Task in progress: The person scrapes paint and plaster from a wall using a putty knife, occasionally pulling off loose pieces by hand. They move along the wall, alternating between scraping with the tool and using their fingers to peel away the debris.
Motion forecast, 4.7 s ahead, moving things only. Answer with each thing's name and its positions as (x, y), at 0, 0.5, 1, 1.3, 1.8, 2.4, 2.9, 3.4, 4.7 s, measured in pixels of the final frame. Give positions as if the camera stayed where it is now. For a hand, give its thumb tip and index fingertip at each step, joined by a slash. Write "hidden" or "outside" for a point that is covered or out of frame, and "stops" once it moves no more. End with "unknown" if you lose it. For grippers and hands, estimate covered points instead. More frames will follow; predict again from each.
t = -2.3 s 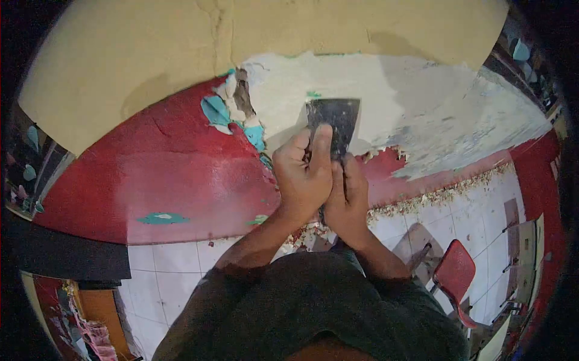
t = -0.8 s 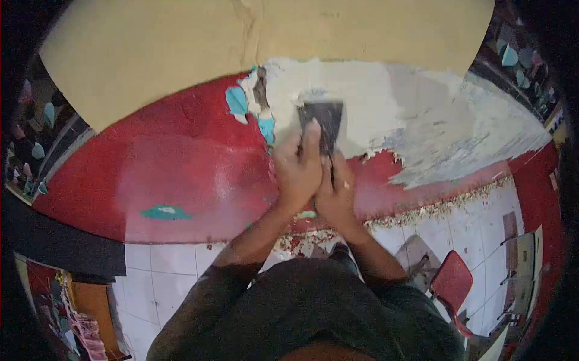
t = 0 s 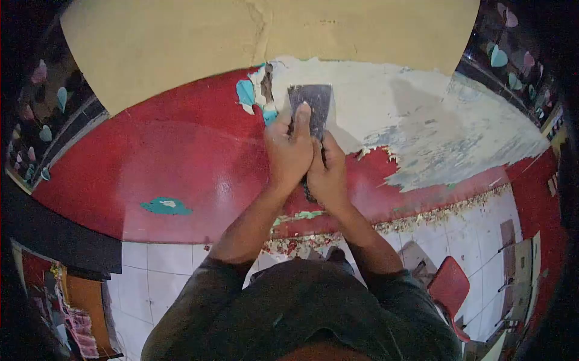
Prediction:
metal putty knife with dark handle: (312, 131) (311, 133) (315, 121) (307, 122) (305, 124) (328, 212) (379, 256) hidden (389, 230)
left hand: (306, 107)/(307, 123) (305, 108)/(308, 118) (310, 97)/(311, 110) (299, 100)/(304, 113) (298, 107)/(301, 128) (313, 154)/(308, 146) (409, 169)/(415, 125) (361, 84)/(326, 59) (366, 216)/(359, 216)
right hand: (311, 144)/(310, 142) (309, 141)/(306, 141) (316, 130)/(312, 130) (312, 141)/(305, 130) (306, 138)/(300, 135) (329, 219)/(330, 213) (377, 259)/(380, 260) (403, 284)/(404, 285) (399, 238)/(394, 226)

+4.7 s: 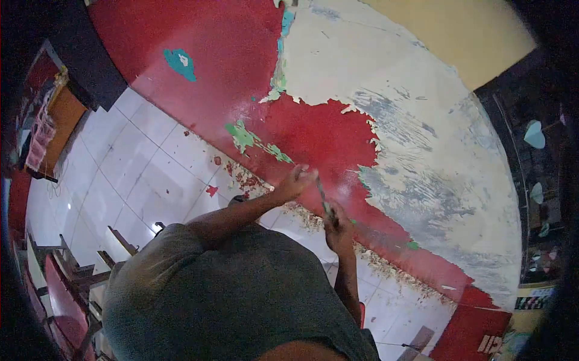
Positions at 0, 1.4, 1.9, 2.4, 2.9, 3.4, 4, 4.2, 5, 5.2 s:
metal putty knife with dark handle: (324, 200) (302, 100) (303, 101) (298, 101) (299, 103) (297, 99) (287, 97) (297, 101) stops
left hand: (315, 174)/(311, 173) (296, 90)/(311, 98) (294, 89)/(310, 97) (291, 89)/(304, 99) (291, 93)/(305, 102) (289, 88)/(305, 95) (278, 86)/(295, 90) (289, 92)/(304, 101) (291, 83)/(303, 94) (290, 83)/(300, 95)
right hand: (327, 215)/(330, 202) (308, 116)/(311, 103) (303, 114)/(306, 98) (301, 119)/(304, 102) (299, 119)/(303, 104) (300, 118)/(303, 104) (289, 110)/(292, 94) (297, 117)/(302, 104) stops

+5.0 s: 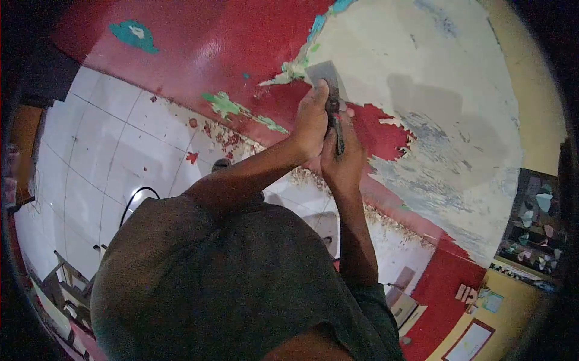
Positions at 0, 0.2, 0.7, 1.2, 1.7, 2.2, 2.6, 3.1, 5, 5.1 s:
metal putty knife with dark handle: (332, 103) (333, 105) (314, 105) (302, 100) (305, 98) (306, 99) (306, 100) (314, 86) (320, 83) (315, 88)
left hand: (321, 78)/(336, 93) (321, 79)/(334, 97) (312, 91)/(323, 97) (303, 84)/(307, 98) (304, 79)/(297, 96) (307, 84)/(303, 99) (304, 84)/(299, 101) (307, 77)/(301, 87) (319, 62)/(314, 74) (317, 67)/(314, 76)
right hand: (333, 130)/(344, 105) (329, 133)/(340, 108) (305, 119)/(303, 109) (294, 105)/(291, 100) (297, 101)/(290, 103) (299, 105)/(294, 105) (296, 106)/(291, 104) (301, 96)/(299, 97) (302, 95)/(303, 86) (300, 93)/(302, 82)

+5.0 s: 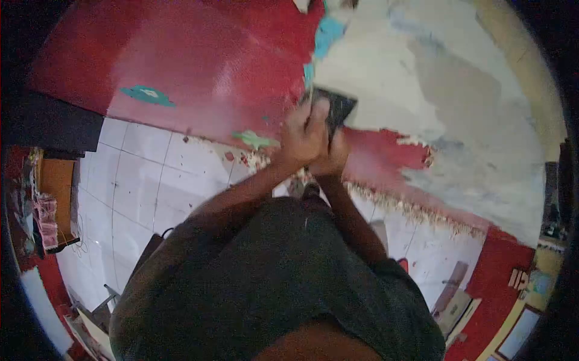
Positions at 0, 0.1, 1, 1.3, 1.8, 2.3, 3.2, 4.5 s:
metal putty knife with dark handle: (331, 119) (327, 127) (318, 147) (322, 213) (329, 268) (296, 284) (330, 170) (362, 137)
left hand: (323, 103)/(322, 114) (323, 109)/(323, 116) (316, 142)/(313, 153) (303, 148)/(300, 149) (303, 112)/(310, 123) (369, 198)/(380, 177) (325, 168)/(331, 190) (342, 141)/(351, 151)
right hand: (318, 133)/(317, 123) (315, 134)/(315, 121) (313, 158)/(309, 164) (320, 221)/(323, 222) (326, 267)/(327, 268) (291, 285)/(295, 285) (304, 180)/(331, 181) (343, 149)/(371, 147)

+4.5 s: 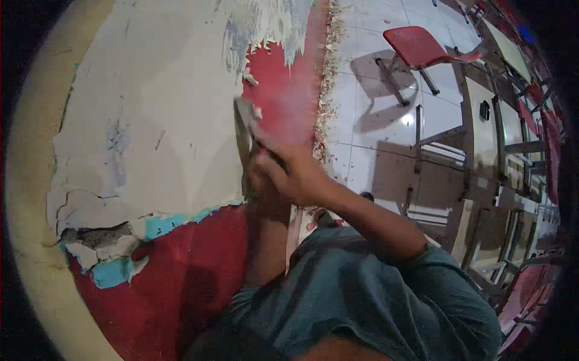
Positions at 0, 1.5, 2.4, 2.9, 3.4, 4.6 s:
metal putty knife with dark handle: (255, 135) (262, 145) (256, 134) (262, 138) (265, 141) (254, 131)
left hand: (266, 151)/(274, 139) (263, 161)/(279, 137) (269, 148)/(280, 135) (266, 149)/(282, 135) (266, 142)/(281, 126) (273, 152)/(280, 140)

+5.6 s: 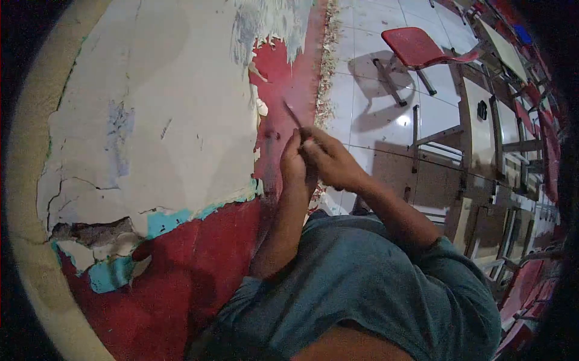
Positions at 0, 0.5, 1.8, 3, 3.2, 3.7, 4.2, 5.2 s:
metal putty knife with dark handle: (299, 125) (408, 208) (418, 210) (401, 170) (344, 153) (273, 132) (277, 124) (271, 132)
left hand: (290, 133)/(304, 128) (256, 110)/(260, 105) (262, 117)/(269, 117) (330, 170)/(332, 166) (305, 146)/(322, 141) (267, 135)/(277, 130) (267, 129)/(277, 123) (264, 125)/(274, 121)
right hand: (310, 144)/(304, 126) (399, 220)/(402, 217) (410, 218)/(412, 215) (402, 174)/(395, 168) (347, 165)/(340, 141) (284, 160)/(279, 134) (292, 144)/(288, 122) (284, 150)/(279, 128)

